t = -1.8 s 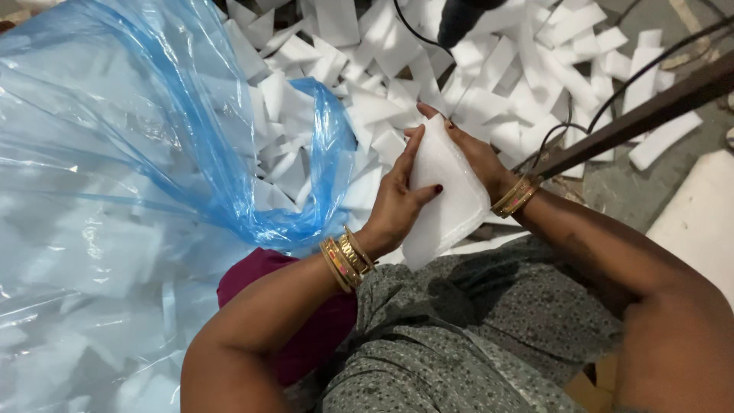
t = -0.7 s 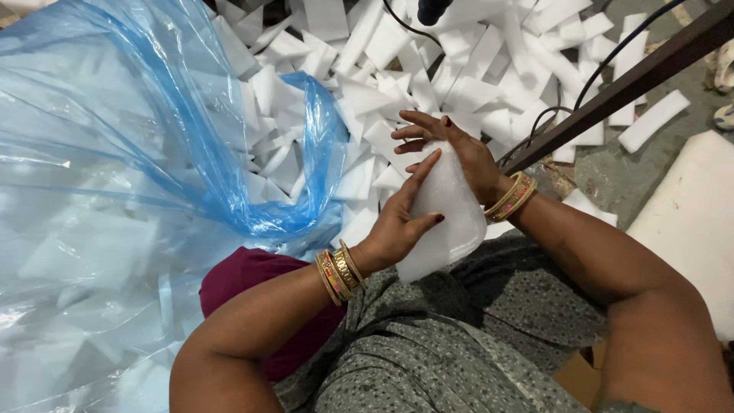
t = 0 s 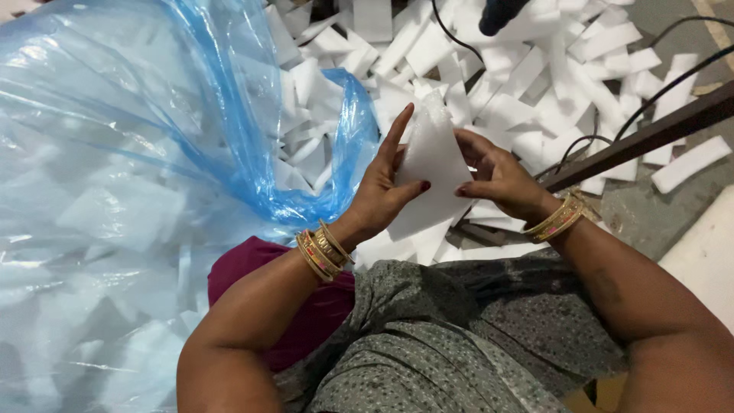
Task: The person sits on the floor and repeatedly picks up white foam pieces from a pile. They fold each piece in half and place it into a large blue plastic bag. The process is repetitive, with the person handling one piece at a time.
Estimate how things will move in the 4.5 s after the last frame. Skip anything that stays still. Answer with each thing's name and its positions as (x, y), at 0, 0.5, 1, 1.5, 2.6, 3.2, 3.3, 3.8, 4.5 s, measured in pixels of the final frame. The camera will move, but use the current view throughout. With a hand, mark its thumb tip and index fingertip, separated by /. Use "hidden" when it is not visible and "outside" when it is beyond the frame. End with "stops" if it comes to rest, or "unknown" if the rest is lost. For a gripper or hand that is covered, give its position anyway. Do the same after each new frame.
white foam corner protector: (432, 170) (414, 159) (448, 169) (456, 164) (464, 153) (465, 184) (464, 187) (468, 199) (450, 165)
left hand: (428, 189)/(407, 106) (398, 151)/(376, 104) (432, 178)/(425, 118) (446, 175)/(445, 108) (462, 159)/(462, 93) (462, 186)/(468, 129) (461, 175)/(469, 130) (465, 181)/(479, 147) (438, 149)/(448, 104)
right hand: (457, 192)/(447, 133) (430, 205)/(418, 197) (478, 128)/(469, 99) (475, 110)/(456, 99) (483, 104)/(467, 79) (490, 134)/(476, 104) (493, 131)/(477, 105) (518, 126)/(482, 101) (503, 134)/(487, 106)

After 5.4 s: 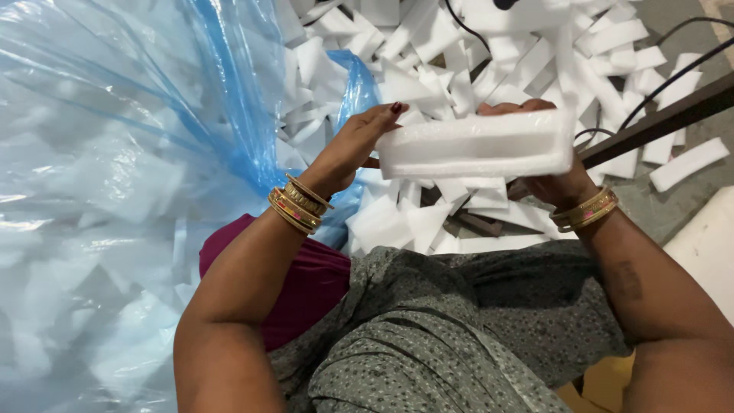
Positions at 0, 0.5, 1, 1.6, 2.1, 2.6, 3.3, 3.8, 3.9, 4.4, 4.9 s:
white foam corner protector: (476, 145) (479, 130) hidden hidden hidden hidden hidden hidden hidden hidden hidden
long white foam strip: (432, 134) (432, 134) (432, 134) (432, 134) (432, 134) (432, 134) (432, 134) (428, 123) (421, 120) (380, 89) (385, 89)
white foam triangle: hidden hidden hidden hidden hidden hidden (433, 166) (433, 166) (432, 167) (416, 144) (426, 77)
left hand: (395, 108)/(406, 107) (381, 98)/(408, 95) (261, 55)/(255, 56) outside (386, 166)/(380, 153) (393, 184)/(387, 173) (416, 163)/(404, 149) (430, 123)/(419, 142) (422, 123)/(412, 135) (388, 111)/(382, 102) (373, 83)/(388, 86)
right hand: (525, 140)/(513, 111) (504, 134)/(505, 106) (487, 151)/(476, 113) (482, 180)/(475, 152) (517, 190)/(509, 167) (499, 153)/(501, 135) (431, 170)/(458, 148) (422, 167)/(433, 155) (421, 164)/(432, 150) (418, 147)/(417, 130) (439, 112)/(442, 84)

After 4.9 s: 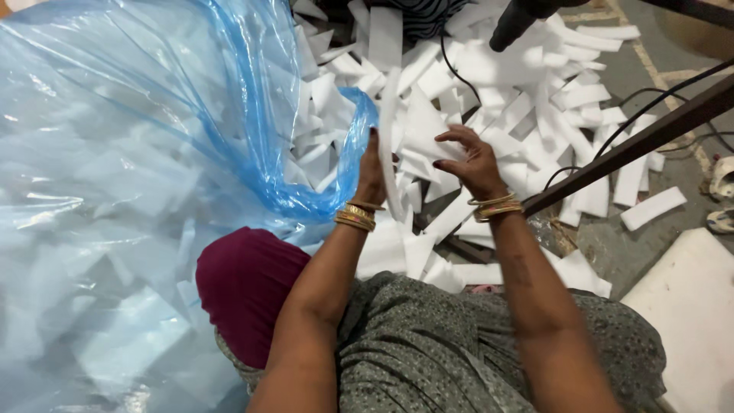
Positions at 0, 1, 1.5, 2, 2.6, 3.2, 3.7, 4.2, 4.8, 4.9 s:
long white foam strip: (388, 143) (433, 187) (432, 188) (436, 188) (457, 102) (468, 145) (435, 181) (433, 207) stops
white foam triangle: (424, 135) (466, 170) (463, 171) (466, 171) (483, 98) (495, 124) (467, 159) (466, 186) (463, 196) (461, 198)
left hand: (375, 136)/(388, 139) (430, 170)/(432, 141) (428, 169)/(431, 134) (429, 166)/(432, 135) (445, 60)/(470, 57) (446, 104)/(460, 81) (430, 159)/(435, 119) (432, 187)/(437, 145) stops
right hand: (435, 166)/(438, 142) (476, 173)/(472, 137) (474, 173)/(470, 138) (474, 173)/(470, 138) (492, 94)/(486, 71) (503, 124)/(492, 96) (480, 161)/(475, 122) (465, 179)/(461, 135) (460, 186)/(459, 136) (458, 187)/(458, 136)

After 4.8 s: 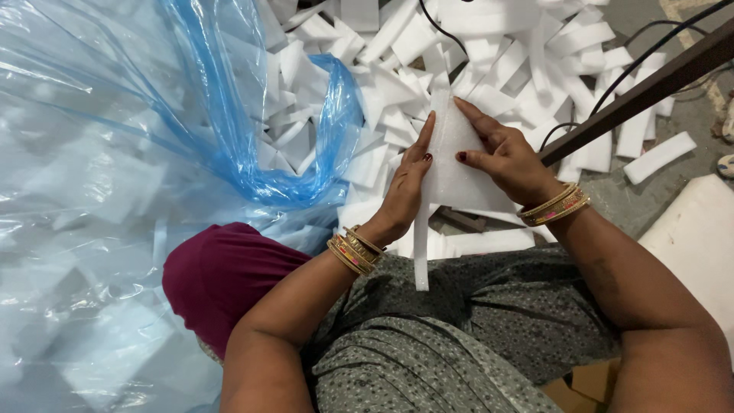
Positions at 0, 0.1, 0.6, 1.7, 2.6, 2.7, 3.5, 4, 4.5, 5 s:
long white foam strip: (428, 184) (426, 186) (401, 153) (305, 95) (314, 118) (317, 119) (361, 145) (397, 166) (416, 144) (447, 70)
white foam triangle: (461, 170) (459, 172) (429, 157) (352, 108) (338, 141) (339, 142) (382, 184) (422, 204) (442, 186) (472, 120)
white foam triangle: hidden hidden hidden (424, 131) (356, 84) (359, 87) (418, 130) (435, 142) (452, 123) (491, 58)
left hand: (426, 163)/(432, 114) (426, 165)/(432, 118) (363, 114)/(371, 104) (290, 58)/(295, 40) (318, 91)/(305, 53) (321, 93)/(308, 55) (362, 131)/(359, 98) (396, 156)/(398, 116) (414, 123)/(418, 91) (445, 23)/(445, 14)
right hand: (458, 160)/(455, 101) (455, 160)/(454, 101) (426, 167)/(425, 147) (409, 156)/(408, 147) (394, 98)/(397, 86) (391, 107)/(388, 83) (430, 123)/(427, 90) (443, 139)/(443, 112) (460, 113)/(456, 95) (497, 22)/(494, 12)

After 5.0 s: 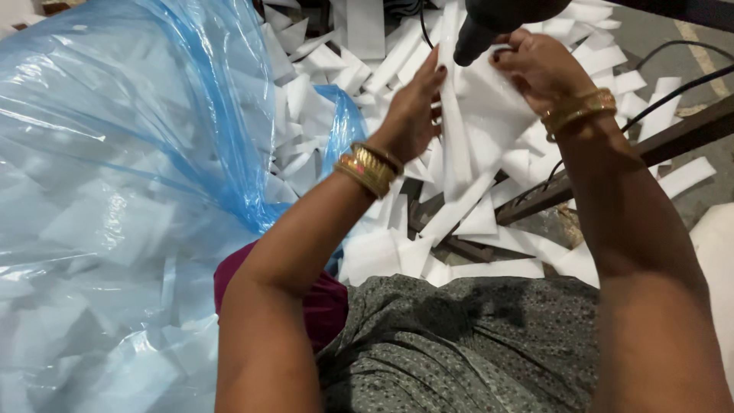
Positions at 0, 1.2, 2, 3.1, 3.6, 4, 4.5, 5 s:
long white foam strip: (450, 103) (411, 210) (411, 214) (470, 159) (448, 182) (452, 198) (471, 160) (459, 75)
white foam triangle: (477, 149) (434, 244) (434, 244) (420, 187) (414, 206) (418, 195) (434, 154) (424, 68)
white foam triangle: (491, 89) (443, 184) (444, 185) (448, 128) (423, 149) hidden hidden hidden
left hand: (444, 63)/(444, 52) (428, 205)/(407, 159) (413, 194)/(412, 159) (384, 188)/(396, 181) (400, 195)/(380, 147) (410, 191)/(401, 133) (420, 146)/(420, 96) (409, 53)/(402, 1)
right hand: (495, 56)/(491, 47) (445, 173)/(435, 138) (445, 174)/(436, 134) (490, 144)/(483, 103) (455, 139)/(444, 117) (438, 136)/(418, 129) (453, 97)/(434, 96) outside

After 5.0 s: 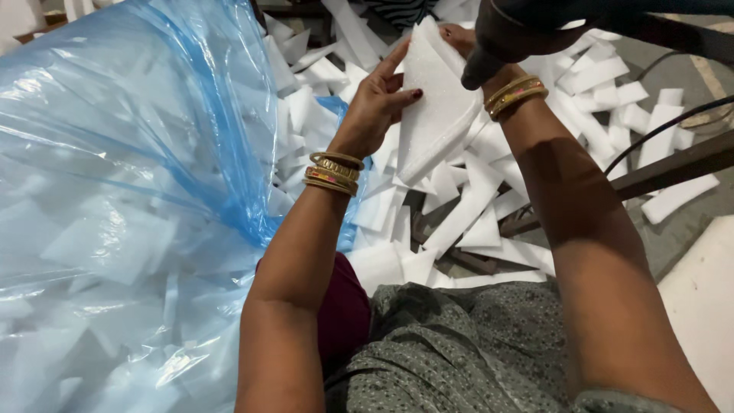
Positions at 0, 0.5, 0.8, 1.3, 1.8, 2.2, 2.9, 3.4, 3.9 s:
long white foam strip: (474, 112) (501, 215) (493, 244) (475, 252) (450, 241) (419, 218) (458, 218) (468, 222) (457, 149)
white foam triangle: (436, 106) (462, 206) (455, 234) (438, 241) (414, 229) (402, 213) hidden hidden hidden
white foam triangle: hidden hidden hidden hidden hidden hidden (422, 225) (430, 222) (422, 148)
left hand: (421, 95)/(412, 39) (452, 199)/(446, 139) (449, 229)/(445, 166) (431, 239)/(430, 178) (407, 231)/(405, 164) (376, 189)/(370, 145) (423, 225)/(410, 160) (431, 220)/(425, 158) (419, 138)/(415, 84)
right hand: (451, 27)/(437, 29) (457, 144)/(441, 130) (462, 171)/(443, 149) (449, 181)/(430, 152) (455, 183)/(436, 135) (410, 244)/(413, 191) (457, 176)/(447, 138) (464, 168)/(451, 162) (492, 87)/(435, 89)

